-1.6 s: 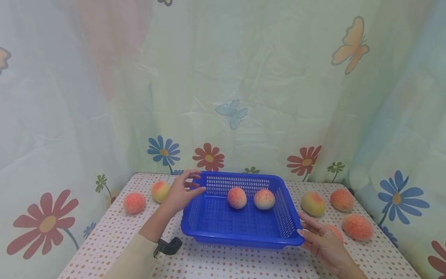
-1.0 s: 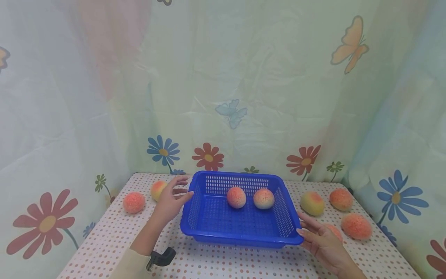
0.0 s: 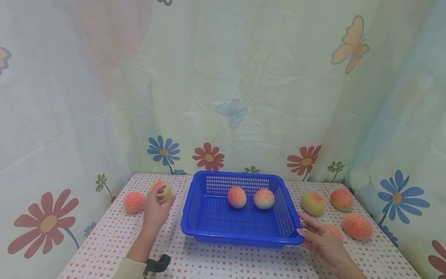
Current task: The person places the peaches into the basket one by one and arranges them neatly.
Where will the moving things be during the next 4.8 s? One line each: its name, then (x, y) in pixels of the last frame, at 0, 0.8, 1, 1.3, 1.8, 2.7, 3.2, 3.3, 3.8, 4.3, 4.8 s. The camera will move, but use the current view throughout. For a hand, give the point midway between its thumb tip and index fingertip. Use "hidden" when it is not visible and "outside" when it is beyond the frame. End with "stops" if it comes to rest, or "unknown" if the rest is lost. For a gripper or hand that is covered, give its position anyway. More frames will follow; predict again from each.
yellow peach with red tip: (162, 191) (162, 192) (162, 191) (162, 191) (163, 190) (163, 189) (166, 190) (167, 190) (169, 188) (174, 185) (177, 181)
left hand: (179, 191) (173, 189) (173, 188) (171, 188) (171, 186) (170, 187) (174, 187) (175, 187) (178, 184) (183, 182) (185, 177)

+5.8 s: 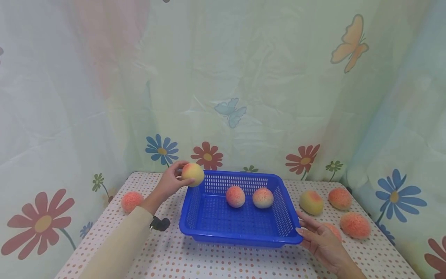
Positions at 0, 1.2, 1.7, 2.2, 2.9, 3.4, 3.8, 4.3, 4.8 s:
yellow peach with red tip: (192, 174) (206, 180) (208, 184) (210, 194) stops
left hand: (201, 171) (218, 178) (220, 184) (220, 188) (226, 195) (223, 193) (222, 193) (222, 191) (219, 191)

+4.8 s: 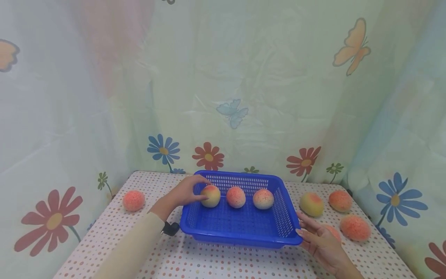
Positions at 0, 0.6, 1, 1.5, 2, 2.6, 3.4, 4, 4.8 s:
left hand: (219, 191) (210, 193) (199, 192) (183, 194) (161, 194) (145, 191) (143, 193) (142, 196) (144, 199)

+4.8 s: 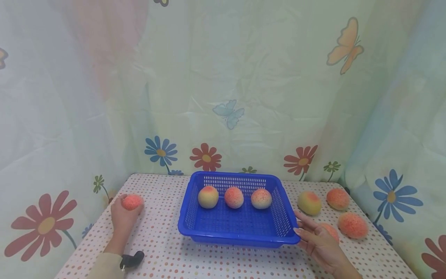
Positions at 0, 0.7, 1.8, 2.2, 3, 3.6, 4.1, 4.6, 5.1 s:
pinkish-red peach: (132, 204) (139, 207) (151, 210) (153, 210) (160, 207) (169, 202) (182, 200) (196, 200) (210, 201)
left hand: (142, 201) (149, 205) (161, 206) (164, 205) (172, 202) (183, 197) (195, 195) (209, 195) (223, 197)

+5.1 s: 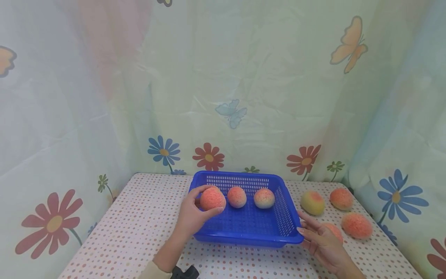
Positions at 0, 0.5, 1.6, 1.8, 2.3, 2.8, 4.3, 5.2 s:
pinkish-red peach: (213, 200) (226, 201) (253, 203) (257, 203) (264, 204) (267, 207) (271, 215) (270, 216)
left hand: (226, 197) (240, 197) (266, 200) (269, 200) (277, 202) (280, 203) (283, 211) (281, 213)

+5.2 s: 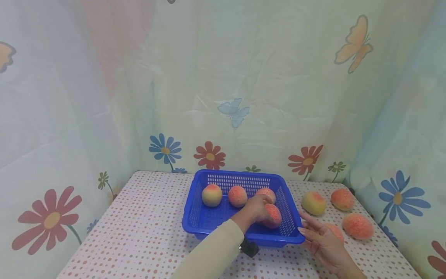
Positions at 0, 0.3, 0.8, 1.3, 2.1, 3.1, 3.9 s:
left hand: (282, 213) (282, 211) (276, 205) (277, 203) (253, 202) (210, 192) (196, 195)

